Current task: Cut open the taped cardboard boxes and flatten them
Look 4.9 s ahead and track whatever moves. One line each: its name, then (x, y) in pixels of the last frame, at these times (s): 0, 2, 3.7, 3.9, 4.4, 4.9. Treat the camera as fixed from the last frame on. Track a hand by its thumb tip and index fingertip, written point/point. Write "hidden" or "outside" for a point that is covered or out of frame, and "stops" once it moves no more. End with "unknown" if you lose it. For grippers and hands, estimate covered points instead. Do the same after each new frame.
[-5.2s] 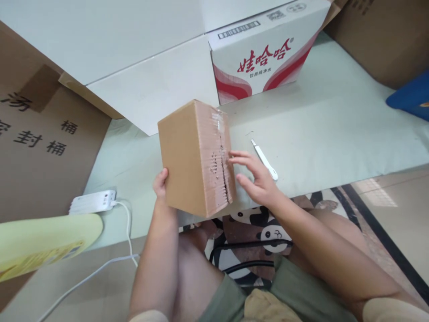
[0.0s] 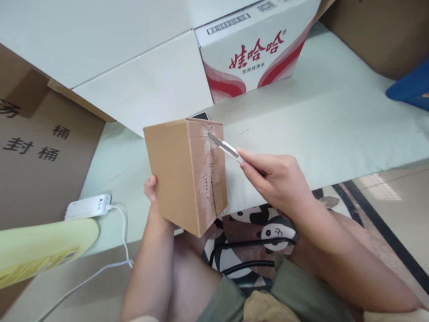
small taped cardboard box: hidden (186, 167) (194, 149) (206, 152) (205, 151) (182, 149)
white utility knife: (233, 152) (219, 164) (264, 149) stops
right hand: (243, 164)/(232, 154) (227, 177)/(219, 160) (242, 172)/(236, 157) (234, 185)/(226, 158) (233, 183)/(227, 156) (226, 183)/(219, 176)

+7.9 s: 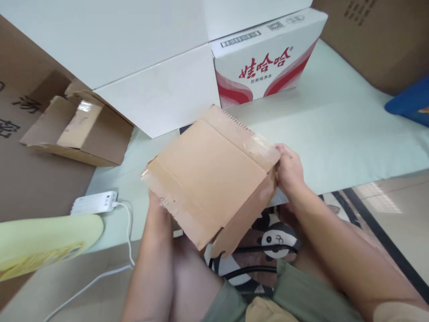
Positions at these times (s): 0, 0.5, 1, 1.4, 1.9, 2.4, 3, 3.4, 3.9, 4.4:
small taped cardboard box: (213, 179) (209, 175) (206, 172) (212, 168) (216, 158) (336, 141) (334, 21) stops
small taped cardboard box: (84, 129) (84, 129) (84, 129) (84, 129) (84, 129) (84, 129) (84, 129) (84, 129) (84, 129) (114, 143)

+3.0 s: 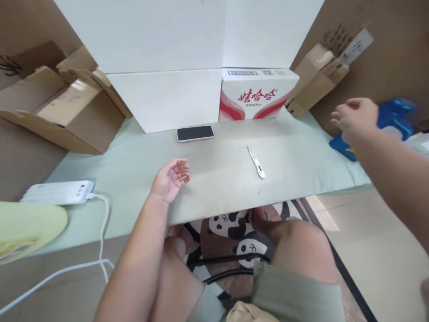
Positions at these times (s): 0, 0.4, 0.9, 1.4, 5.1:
small taped cardboard box: (67, 115) (67, 115) (67, 115) (103, 131) (201, 172)
left hand: (178, 162)/(184, 162) (158, 159)/(161, 164) (123, 169)/(122, 175) (70, 180)/(89, 186) unknown
right hand: (333, 110)/(343, 105) (229, 144)/(229, 141) (88, 151)/(73, 146) (111, 150)/(108, 142) (237, 183)/(230, 167)

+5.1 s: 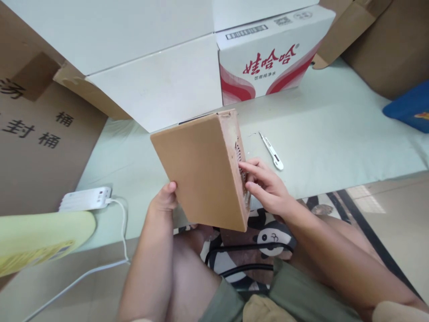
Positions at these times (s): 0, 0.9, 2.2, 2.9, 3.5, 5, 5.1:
white utility knife: (271, 151) (273, 145) (252, 149) (247, 153) stops
small taped cardboard box: (202, 172) (188, 167) (192, 174) (195, 174) stops
right hand: (244, 185)/(232, 167) (272, 156)/(276, 143) (261, 158)/(254, 173) (256, 163)/(241, 159) (254, 165)/(239, 163) (253, 165)/(239, 166) (253, 164)/(240, 167)

